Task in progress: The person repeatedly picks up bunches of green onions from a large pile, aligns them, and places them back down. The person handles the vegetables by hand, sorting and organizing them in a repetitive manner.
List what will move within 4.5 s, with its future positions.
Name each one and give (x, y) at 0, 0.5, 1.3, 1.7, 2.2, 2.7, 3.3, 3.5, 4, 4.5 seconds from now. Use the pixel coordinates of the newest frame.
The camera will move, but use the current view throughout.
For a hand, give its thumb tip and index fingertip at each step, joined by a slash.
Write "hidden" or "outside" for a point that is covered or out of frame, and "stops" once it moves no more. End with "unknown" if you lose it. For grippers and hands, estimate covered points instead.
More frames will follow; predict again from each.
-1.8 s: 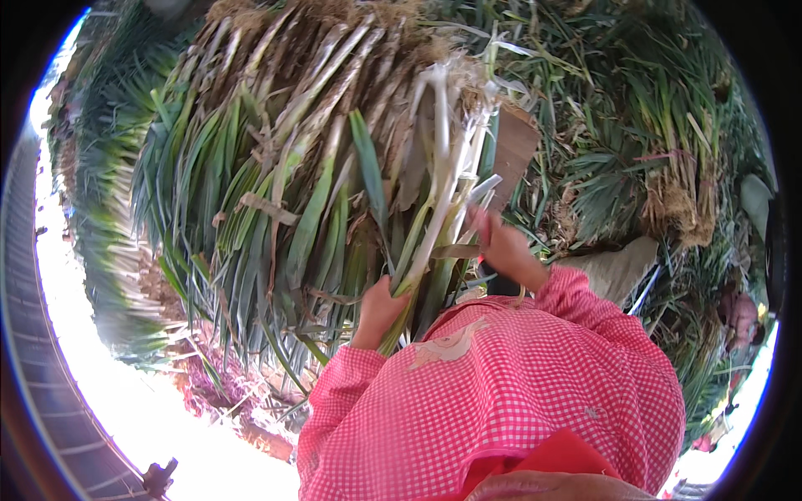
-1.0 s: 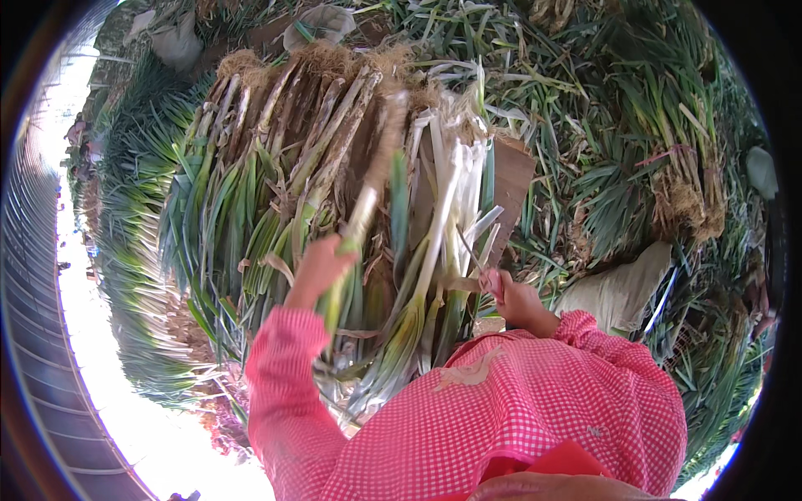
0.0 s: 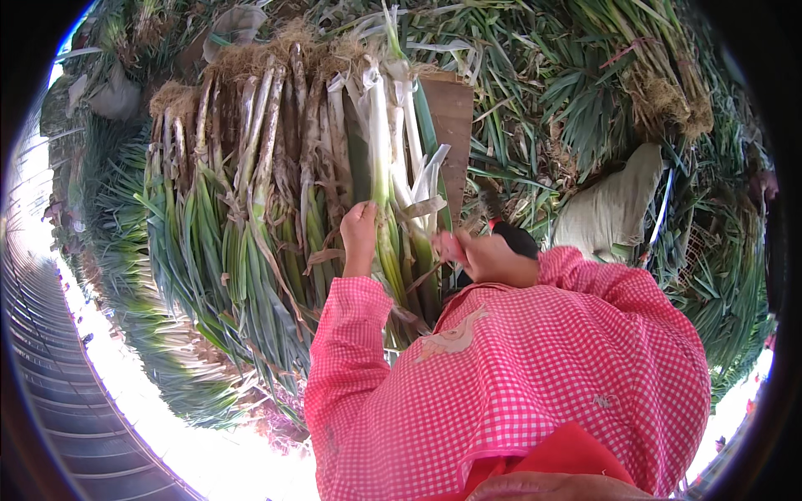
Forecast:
pink-handled air gun: (449, 247) (439, 213) (429, 117) (435, 137) (459, 192) (453, 214) (464, 222) (465, 254) (445, 117) (469, 135)
green onion: (382, 194) (378, 200) (386, 200) (381, 215) (381, 215) hidden hidden hidden hidden hidden
green onion: hidden hidden (285, 206) (285, 206) (286, 211) (395, 185) (396, 206) (391, 204) (396, 195) (365, 236)
left hand: (371, 202)/(373, 204) (359, 199)/(366, 200) (384, 236)/(384, 232) (328, 208)/(310, 202) (313, 216)/(314, 214) (377, 194)/(384, 201) (409, 226)/(394, 220) (401, 225)/(385, 216) (406, 224)/(395, 217) (371, 277)/(358, 269)
right hand: (459, 252)/(456, 225) (459, 233)/(458, 216) (445, 146)/(448, 132) (441, 159)/(448, 148) (473, 209)/(472, 181) (465, 222)/(466, 205) (481, 251)/(480, 230) (482, 261)/(478, 240) (457, 150)/(463, 136) (470, 168)/(475, 152)

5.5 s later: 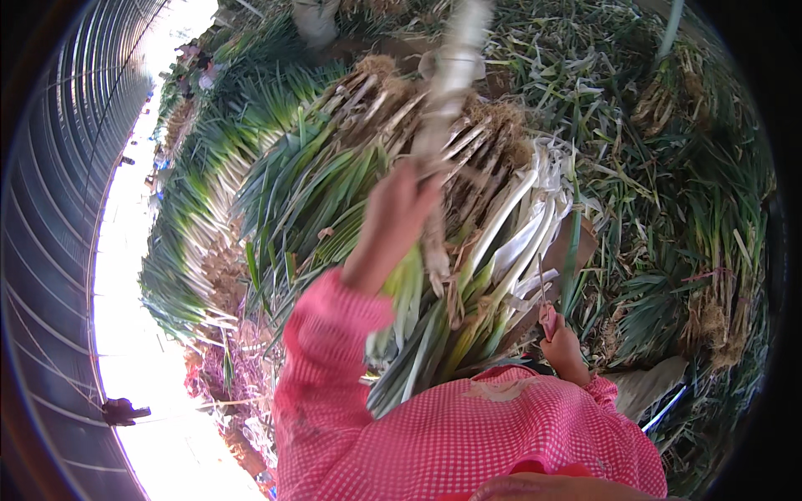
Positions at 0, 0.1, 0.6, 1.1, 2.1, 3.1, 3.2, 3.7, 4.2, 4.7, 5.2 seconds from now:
pink-handled air gun: (549, 319) (547, 322) (545, 283) (539, 297) (542, 286) (567, 247) (557, 269) (564, 231) (553, 289) (552, 320) (543, 338)
green onion: (422, 163) (476, 194) (494, 279) (511, 280) (510, 268) (484, 288) (484, 288) (484, 288) hidden hidden hidden
green onion: hidden hidden (464, 258) (464, 258) (464, 258) (464, 258) (473, 249) (486, 271) (486, 271) (486, 271) hidden
green onion: hidden hidden hidden hidden hidden hidden hidden (463, 236) (453, 242) (165, 308) (495, 265)
left hand: (436, 186)/(432, 188) (485, 204)/(475, 212) (472, 300)/(472, 295) (493, 290)/(496, 292) (489, 292)/(480, 292) (461, 271)/(452, 261) (477, 264)/(469, 251) (469, 263)/(464, 257) (455, 265)/(442, 256) (93, 312)/(87, 276) (506, 246)/(489, 251)
right hand: (545, 334)/(556, 313) (542, 341)/(553, 319) (538, 311)/(545, 295) (532, 330)/(540, 319) (542, 308)/(549, 296) (555, 267)/(563, 261) (557, 278)/(563, 275) (557, 247)/(562, 246) (556, 312)/(564, 295) (558, 342)/(563, 324) (547, 359)/(556, 342)

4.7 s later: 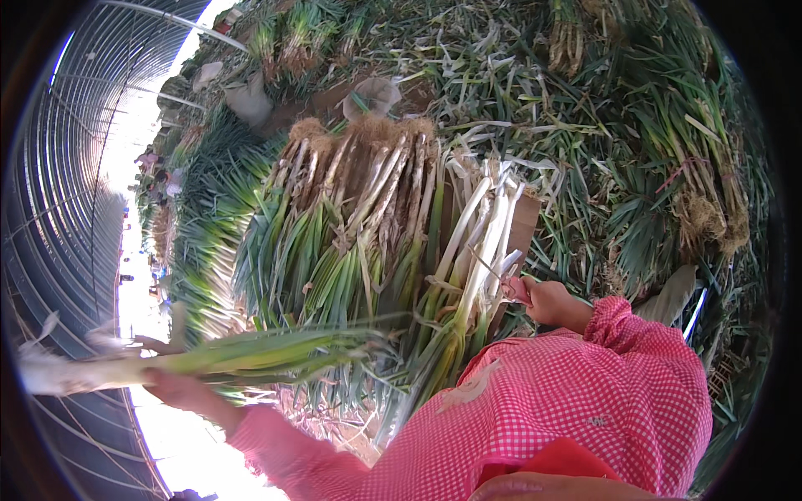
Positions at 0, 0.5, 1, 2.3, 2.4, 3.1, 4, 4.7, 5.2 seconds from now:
pink-handled air gun: (515, 288) (511, 308) (496, 318) (493, 311) (496, 297) (450, 258) (519, 261) (494, 284) (496, 231)
green onion: (188, 364) (444, 262) (454, 281) (449, 270) (448, 267) (434, 267) hidden hidden hidden
green onion: hidden hidden hidden hidden hidden (394, 257) (431, 251) (457, 274) (449, 271)
left hand: (140, 372)/(130, 356) (448, 242)/(438, 251) (446, 274)/(450, 274) (445, 283)/(444, 276) (445, 281)/(441, 273) (414, 270)/(411, 266) (437, 256)/(444, 257) (451, 272)/(457, 278) (449, 270)/(457, 279)
right hand: (529, 306)/(528, 287) (522, 325)/(526, 306) (505, 321)/(510, 311) (504, 314)/(508, 300) (508, 309)/(510, 294) (462, 272)/(452, 257) (522, 280)/(521, 263) (499, 291)/(506, 280) (515, 262)/(498, 237)

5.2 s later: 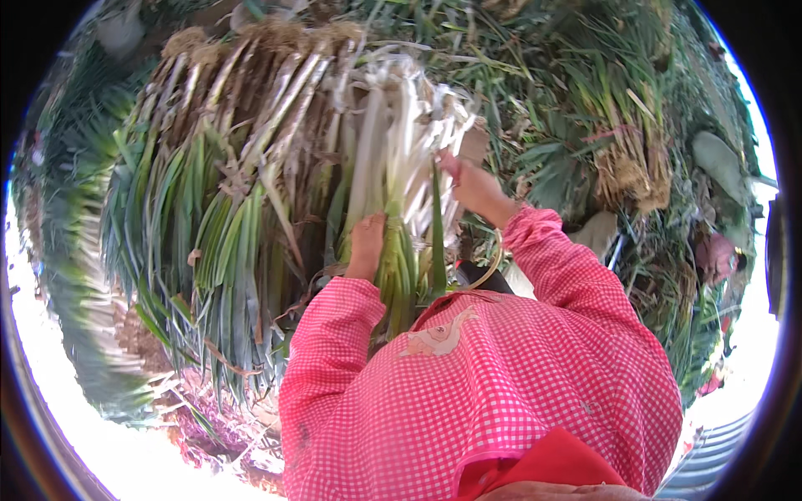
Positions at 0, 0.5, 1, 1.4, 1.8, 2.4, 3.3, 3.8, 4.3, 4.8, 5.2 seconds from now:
pink-handled air gun: (449, 165) (440, 163) (457, 213) (460, 260) (454, 264) (448, 224) (427, 237) (434, 205) (423, 173) (406, 183) (443, 226)
green onion: hidden (265, 178) (312, 189) (394, 201) (382, 213) (387, 214) (388, 211) hidden hidden hidden hidden
green onion: hidden hidden hidden hidden hidden hidden (345, 192) (368, 205) (341, 231) (335, 190) (335, 190)
green onion: (251, 163) (251, 163) (251, 163) (251, 163) (251, 163) (251, 163) (251, 163) (251, 163) (251, 163) (263, 156) (331, 204)
left hand: (380, 211)/(387, 221) (278, 184)/(267, 177) (318, 208)/(302, 209) (397, 223)/(380, 214) (372, 217)/(376, 215) (377, 212)/(386, 215) (337, 195)/(342, 203) (373, 223)/(361, 216) (341, 261)/(329, 252) (268, 169)/(255, 159) (341, 215)/(337, 217)
right hand: (473, 204)/(450, 173) (444, 168)/(434, 157) (467, 228)/(464, 206) (476, 279)/(473, 257) (469, 272)/(464, 252) (463, 242)/(463, 225) (446, 244)/(441, 228) (456, 239)/(454, 219) (437, 194)/(439, 178) (426, 206)/(426, 187) (458, 244)/(458, 227)

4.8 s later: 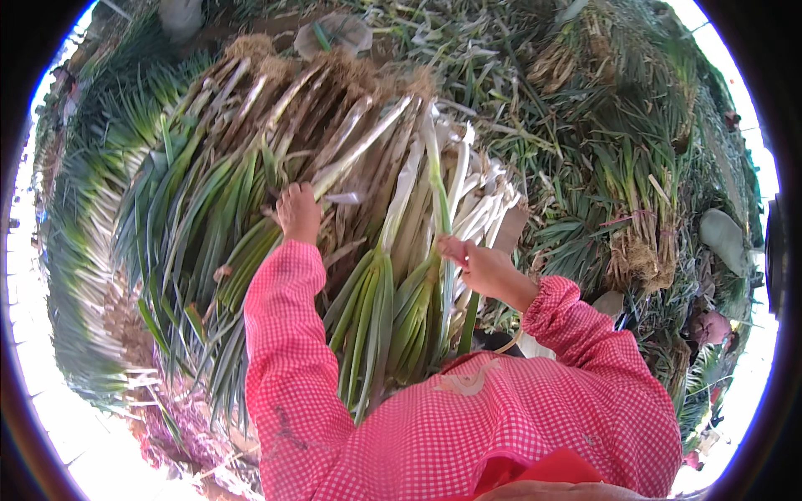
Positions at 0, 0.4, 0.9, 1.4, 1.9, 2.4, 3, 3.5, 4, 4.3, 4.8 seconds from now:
pink-handled air gun: (454, 250) (481, 297) (464, 256) (453, 229) (454, 219) (452, 260) (430, 236) (437, 195) (434, 168) (423, 219) (468, 235)
green onion: (313, 190) (383, 259) (397, 282) (408, 271) (394, 298) (409, 272) (404, 282) stops
green onion: hidden hidden hidden hidden hidden hidden (373, 233) (398, 232) (394, 237) (394, 237) hidden
green onion: hidden hidden hidden hidden hidden hidden hidden hidden hidden (320, 216) (382, 224)
left hand: (316, 206)/(306, 192) (393, 272)/(385, 271) (383, 267)/(389, 268) (401, 274)/(395, 276) (393, 311)/(378, 312) (406, 275)/(396, 261) (383, 257)/(374, 247) (392, 253)/(382, 246) (346, 232)/(350, 231) (323, 227)/(310, 222) (373, 238)/(365, 241)
right hand: (470, 275)/(471, 257) (492, 314)/(494, 298) (475, 282)/(476, 269) (464, 261)/(465, 243) (481, 233)/(452, 208) (478, 275)/(476, 260) (460, 238)/(429, 221) (462, 205)/(441, 192) (454, 185)/(430, 168) (460, 226)/(430, 219) (489, 258)/(481, 243)

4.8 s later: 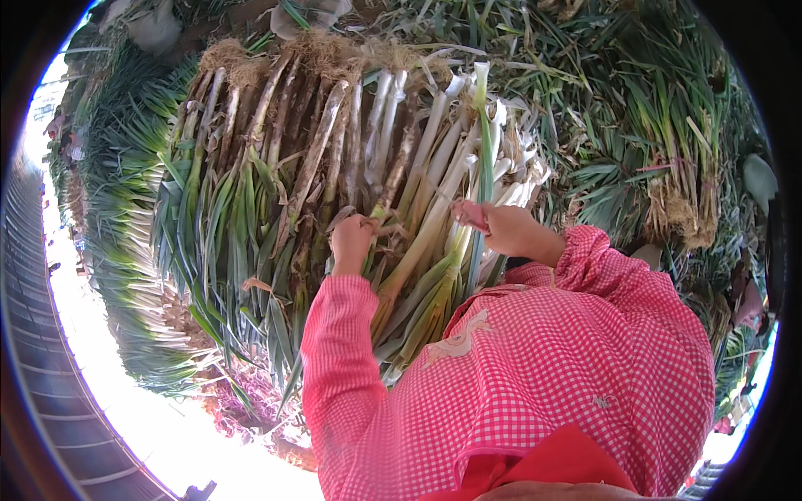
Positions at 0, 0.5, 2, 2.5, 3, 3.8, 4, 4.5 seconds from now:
pink-handled air gun: (470, 214) (494, 212) (461, 173) (464, 160) (454, 182) (465, 181) (496, 201) (457, 178)
green onion: (378, 215) (416, 157) (419, 208) (419, 205) (398, 248) (395, 258) hidden hidden
green onion: hidden hidden hidden hidden hidden (350, 229) (400, 246) (395, 208)
left hand: (376, 226)/(369, 228) (396, 149)/(399, 151) (402, 205)/(414, 201) (407, 208)/(422, 211) (416, 271)/(390, 262) (358, 267)/(343, 269) (386, 282)/(372, 280) (381, 203)/(379, 205)
right hand: (493, 238)/(486, 220) (509, 236)/(510, 218) (483, 193)/(459, 175) (491, 185)/(466, 162) (472, 195)/(447, 179) (482, 199)/(475, 181) (508, 220)/(508, 204) (481, 201)/(469, 177)

